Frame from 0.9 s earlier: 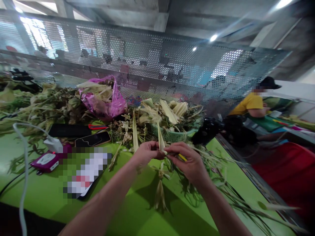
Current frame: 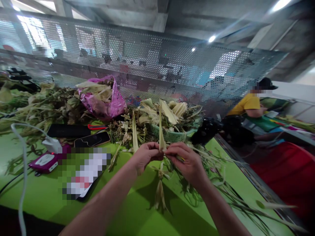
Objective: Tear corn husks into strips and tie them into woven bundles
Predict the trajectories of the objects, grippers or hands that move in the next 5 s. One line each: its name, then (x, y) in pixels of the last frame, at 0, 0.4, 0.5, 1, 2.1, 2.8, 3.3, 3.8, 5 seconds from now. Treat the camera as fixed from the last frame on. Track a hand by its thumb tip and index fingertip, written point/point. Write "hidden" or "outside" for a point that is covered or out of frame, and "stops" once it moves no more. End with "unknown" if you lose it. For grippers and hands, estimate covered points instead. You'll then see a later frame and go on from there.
pale corn husk strip: (161, 138) (168, 137) (167, 137) (166, 137) (167, 138) (161, 142) (157, 139) (160, 139) (164, 139)
left hand: (166, 153)/(163, 150) (167, 151)/(163, 151) (168, 151)/(163, 151) (168, 152)/(163, 151) (169, 152)/(168, 155) (165, 150)/(160, 151) stops

